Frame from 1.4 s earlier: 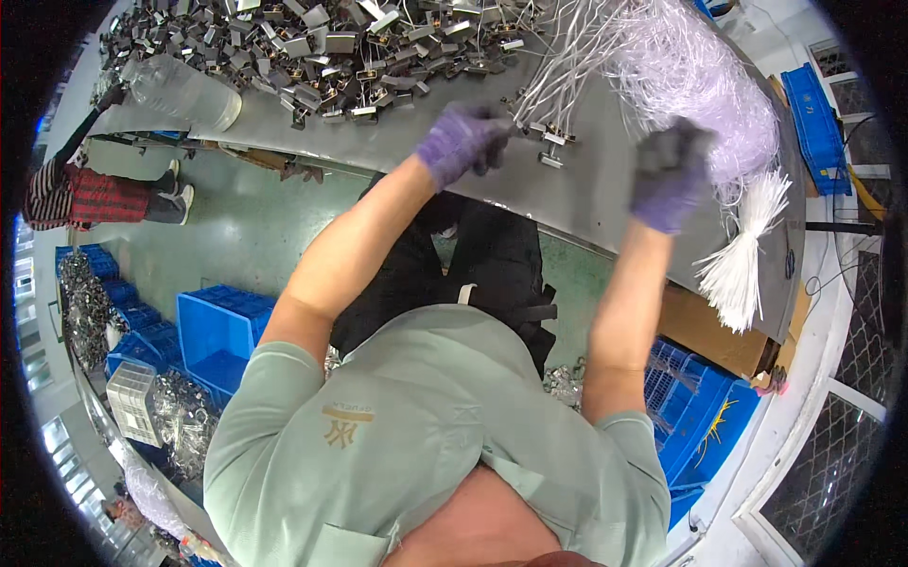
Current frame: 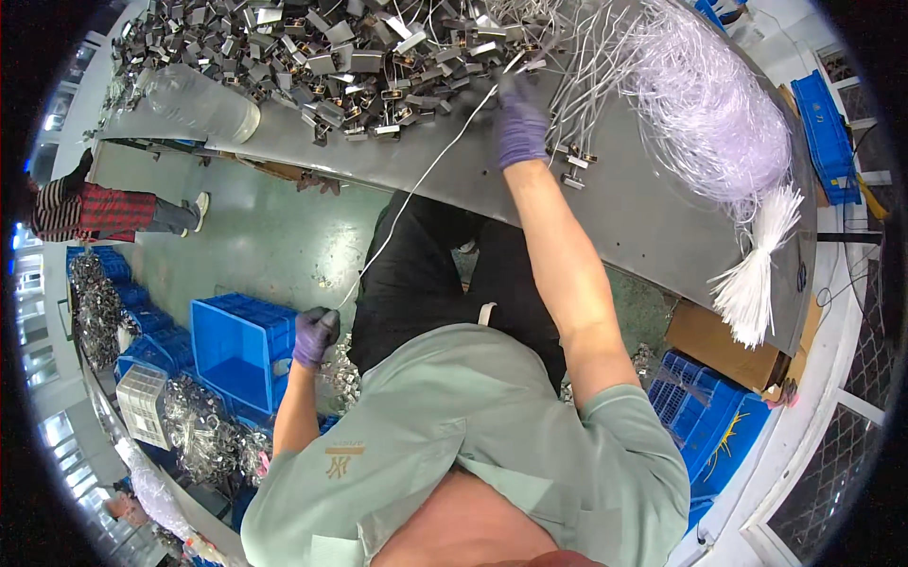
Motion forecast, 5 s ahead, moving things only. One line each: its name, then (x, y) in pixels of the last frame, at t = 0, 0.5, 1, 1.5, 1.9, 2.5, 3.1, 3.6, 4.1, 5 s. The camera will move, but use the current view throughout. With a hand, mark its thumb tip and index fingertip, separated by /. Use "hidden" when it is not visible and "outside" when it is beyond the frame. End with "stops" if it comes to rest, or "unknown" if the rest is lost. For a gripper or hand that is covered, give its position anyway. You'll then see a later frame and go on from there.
white wire with metal end piece: (423, 179) (431, 177) (462, 193) (495, 192) (516, 189) (528, 154) (549, 91) (571, 85) stops
clear plastic tubing strand: hidden hidden hidden hidden hidden hidden hidden hidden (683, 137) (632, 202)
left hand: (335, 311)/(331, 332) (321, 314)/(319, 336) (375, 278)/(365, 301) (376, 236)/(382, 263) (402, 231)/(412, 247) (438, 257)/(453, 230) (488, 134)/(489, 124) (351, 230)/(356, 227) (345, 264)/(346, 261) (618, 222)/(613, 224)
right hand: (501, 79)/(500, 74) (530, 81)/(524, 81) (486, 127)/(491, 121) (515, 151)/(511, 155) (518, 179)/(516, 175) (541, 141)/(545, 143) (497, 127)/(509, 134) (680, 113)/(680, 126) (685, 127)/(684, 136) (599, 261)/(592, 260)

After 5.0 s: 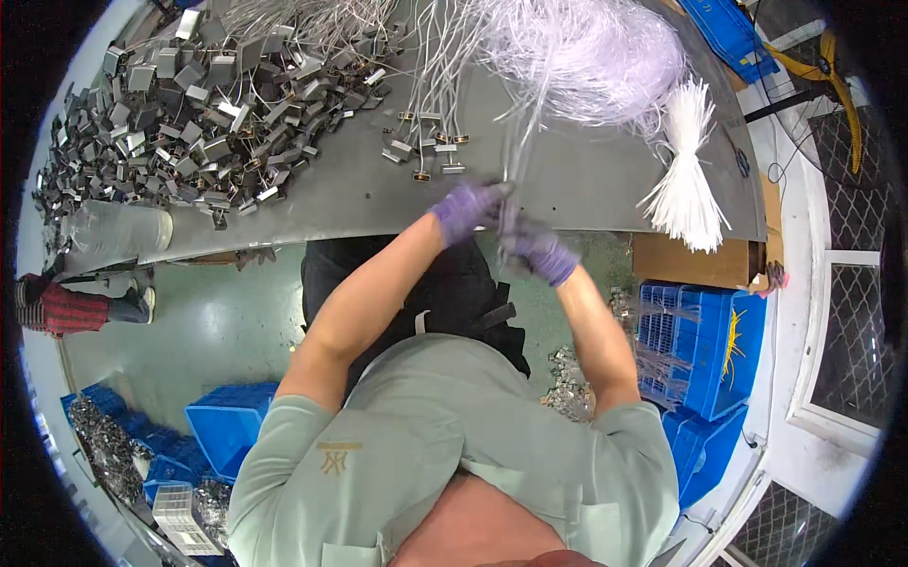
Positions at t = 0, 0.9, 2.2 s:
clear plastic tubing strand: (516, 163) (570, 144) hidden
left hand: (507, 189)/(509, 191) (404, 172)/(403, 160) (366, 119)/(351, 102)
right hand: (505, 233)/(500, 234) (548, 185)/(540, 184) unknown

